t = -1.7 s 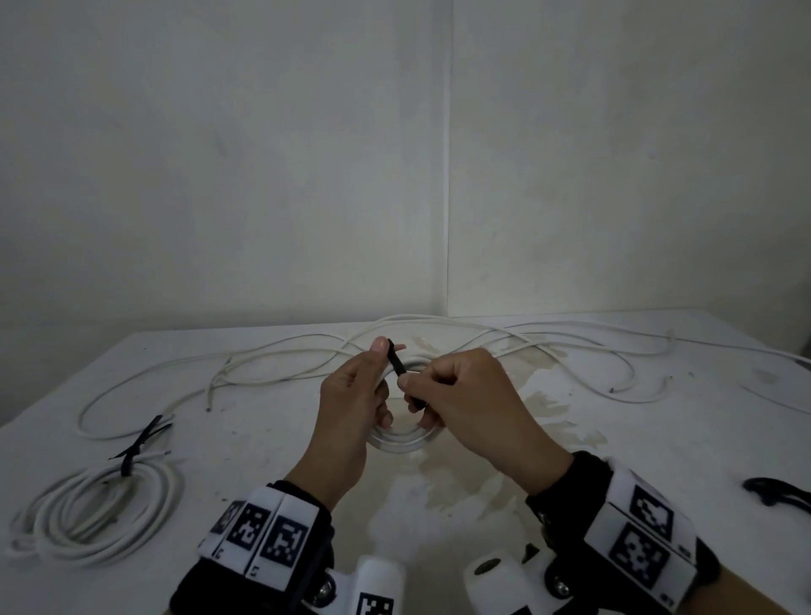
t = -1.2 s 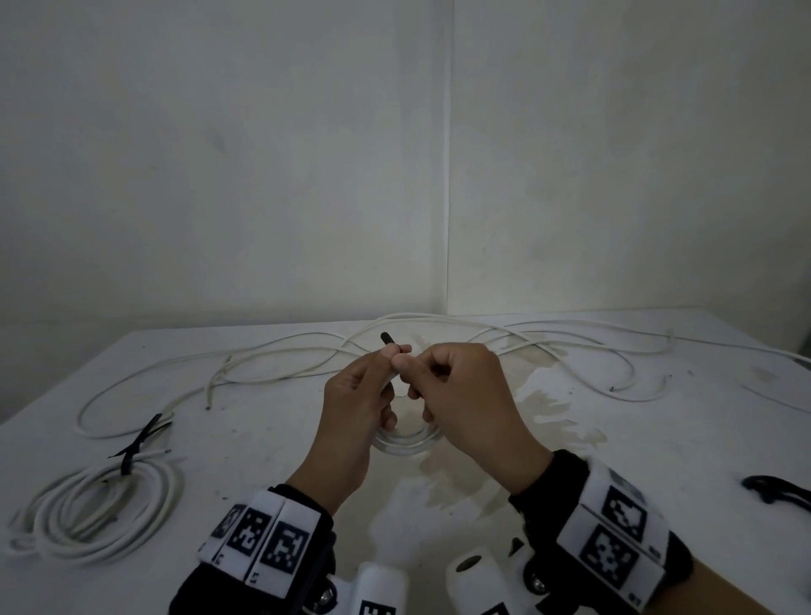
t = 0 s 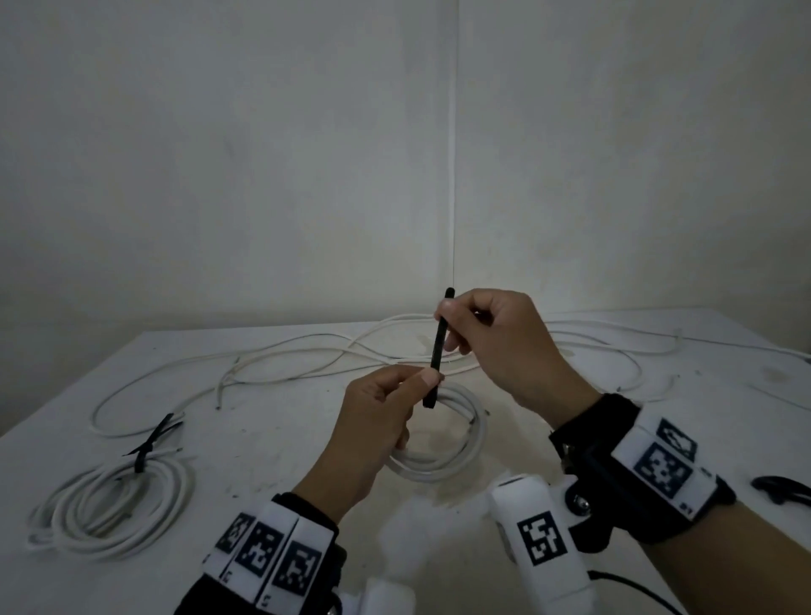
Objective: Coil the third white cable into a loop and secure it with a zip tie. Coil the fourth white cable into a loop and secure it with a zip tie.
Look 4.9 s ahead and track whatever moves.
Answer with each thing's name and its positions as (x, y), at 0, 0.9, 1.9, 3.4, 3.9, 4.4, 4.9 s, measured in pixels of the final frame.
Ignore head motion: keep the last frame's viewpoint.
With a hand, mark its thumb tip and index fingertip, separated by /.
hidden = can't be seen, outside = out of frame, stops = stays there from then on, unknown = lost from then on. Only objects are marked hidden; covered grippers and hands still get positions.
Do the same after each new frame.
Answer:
small coiled white cable: (437, 434) (433, 434) (215, 465) (130, 490) stops
black zip tie: (438, 351) (437, 350) (280, 404) (187, 455) stops
white cable: hidden hidden (373, 359) (373, 359) (373, 359) (376, 356) (387, 298)
left hand: (430, 369)/(443, 385) (436, 366)/(441, 401) (258, 426)/(267, 428) (212, 370)/(209, 375) (231, 372)/(225, 375) (229, 349)/(230, 377) (247, 309)/(264, 316)
right hand: (439, 299)/(435, 321) (418, 316)/(433, 324) (304, 409)/(295, 426) (341, 397)/(358, 370) (373, 376)/(377, 354) (390, 361)/(381, 354) (422, 318)/(418, 314)

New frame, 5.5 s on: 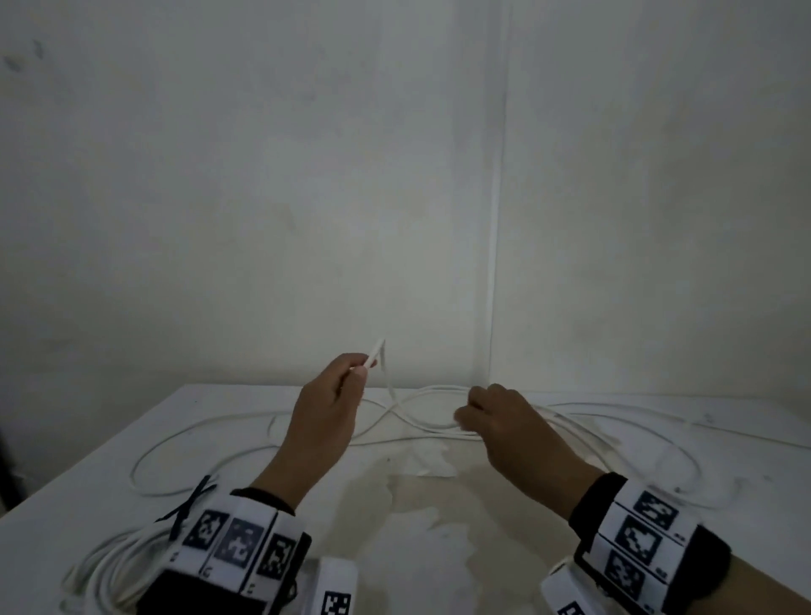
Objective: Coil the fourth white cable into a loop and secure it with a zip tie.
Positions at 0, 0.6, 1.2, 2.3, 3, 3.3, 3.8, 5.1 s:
white cable: (431, 427) (459, 439) (470, 447) (454, 449) (458, 436) (460, 452) (441, 447) (459, 439)
left hand: (365, 362)/(380, 366) (441, 419)/(448, 458) (463, 432)/(471, 445) (438, 396)/(450, 418) (415, 409)/(421, 421) (454, 434)/(451, 434) (420, 408)/(410, 417) (416, 410)/(439, 446)
right hand: (500, 438)/(469, 430) (448, 408)/(455, 417) (476, 413)/(473, 426) (462, 390)/(457, 409) (479, 381)/(477, 401) (473, 391)/(475, 410) (461, 400)/(470, 419) (478, 387)/(481, 399)

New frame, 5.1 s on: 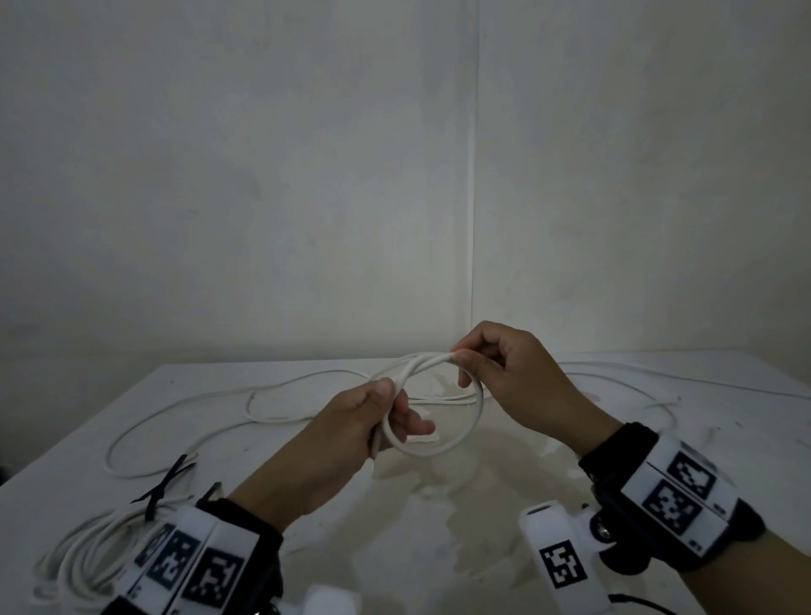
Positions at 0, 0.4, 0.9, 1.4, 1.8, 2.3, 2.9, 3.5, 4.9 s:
white cable: (432, 404) (388, 390) (345, 382) (368, 394) (390, 430) (408, 440) (413, 400) (418, 404) (343, 383)
left hand: (386, 377)/(409, 412) (341, 356)/(356, 389) (301, 351)/(312, 382) (342, 358)/(358, 394) (376, 379)/(391, 419) (391, 374)/(398, 421) (382, 347)/(380, 388) (384, 346)/(381, 394) (306, 346)/(316, 377)
right hand: (450, 350)/(453, 362) (482, 347)/(476, 348) (493, 421)/(483, 402) (373, 424)/(383, 437) (385, 401)/(390, 399) (412, 363)/(408, 389) (424, 341)/(417, 363) (438, 328)/(432, 349) (377, 454)/(386, 461)

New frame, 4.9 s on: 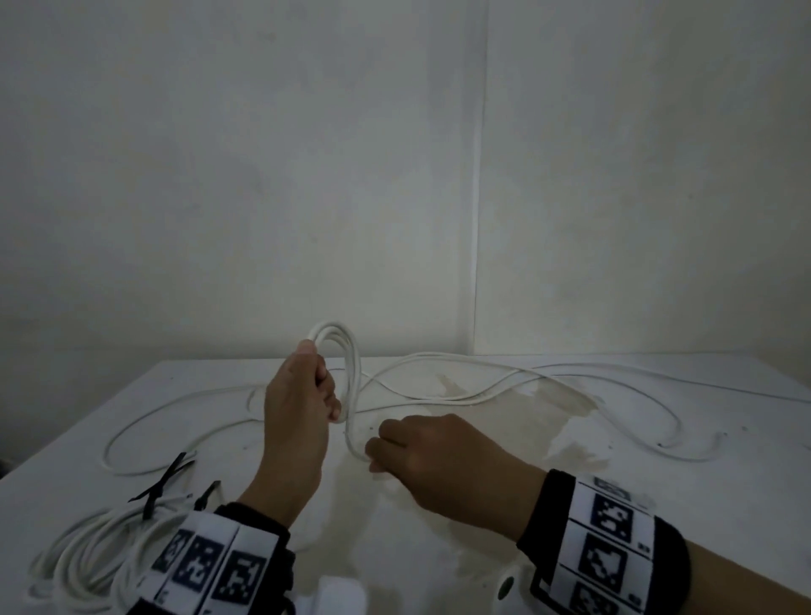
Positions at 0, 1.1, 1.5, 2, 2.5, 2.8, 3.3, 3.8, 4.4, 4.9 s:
white cable: (346, 383) (419, 433) (424, 423) (421, 432) (404, 425) (407, 413) (409, 417) (431, 409) (450, 462) (444, 445)
left hand: (308, 345)/(318, 377) (397, 374)/(383, 422) (393, 372)/(389, 421) (406, 367)/(389, 412) (379, 363)/(358, 405) (376, 355)/(358, 400) (373, 360)/(361, 407) (395, 370)/(402, 415) (425, 376)/(431, 439) (402, 385)/(420, 432)
right hand: (380, 456)/(389, 464) (428, 361)/(415, 379) (424, 365)/(430, 397) (428, 363)/(434, 399) (442, 367)/(448, 378) (428, 360)/(421, 392) (404, 402)/(431, 428) (455, 321)/(439, 388) (425, 360)/(451, 420) (454, 355)/(443, 404)

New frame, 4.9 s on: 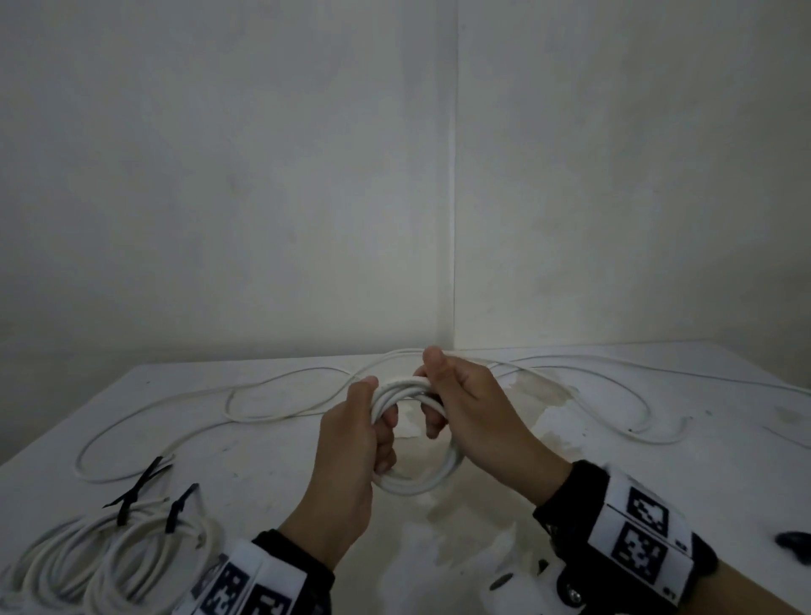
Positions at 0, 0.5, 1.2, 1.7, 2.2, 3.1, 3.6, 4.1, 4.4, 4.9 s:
white cable: (417, 436) (433, 469) (458, 459) (531, 452) (598, 470) (565, 464) (434, 423) (390, 415) (395, 421) (390, 416)
black zip tie: hidden hidden hidden hidden hidden outside (481, 444) (415, 420) (418, 420) (409, 410)
left hand: (377, 380)/(394, 425) (424, 385)/(418, 439) (434, 391)/(447, 436) (505, 388)/(529, 433) (566, 402)/(585, 447) (532, 405)/(553, 443) (409, 376)/(421, 408) (373, 383)/(384, 401) (374, 388)/(388, 403) (370, 377)/(386, 390)
right hand: (424, 348)/(416, 396) (410, 358)/(422, 406) (462, 387)/(452, 412) (538, 398)/(514, 392) (731, 451)/(716, 441) (792, 487)/(793, 498) (455, 421)/(461, 425) (402, 403)/(430, 410) (399, 404)/(425, 404) (394, 401)/(410, 404)

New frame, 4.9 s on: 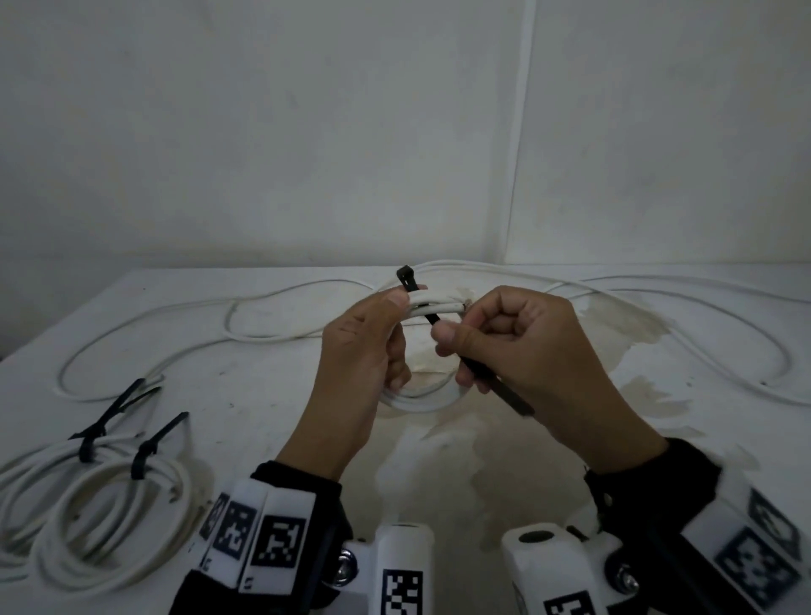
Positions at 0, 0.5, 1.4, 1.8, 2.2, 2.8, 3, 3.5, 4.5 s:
white cable: (424, 353) (416, 338) (439, 354) (442, 359) (442, 357) (444, 354) (439, 357) (444, 351) (493, 407)
black zip tie: (454, 347) (403, 309) (426, 306) (428, 308) (432, 314) (423, 300) (421, 299) (422, 282) (511, 304)
left hand: (396, 295)/(420, 315) (377, 275)/(398, 280) (389, 269)/(429, 292) (399, 277)/(434, 293) (415, 278)/(434, 302) (418, 286)/(432, 305) (419, 286)/(433, 300) (434, 282)/(445, 299) (505, 334)/(520, 346)
right hand: (432, 334)/(457, 339) (417, 331)/(389, 312) (431, 309)/(439, 345) (432, 309)/(439, 343) (438, 297)/(443, 334) (428, 305)/(429, 327) (426, 305)/(425, 322) (430, 304)/(428, 315) (497, 259)/(508, 278)

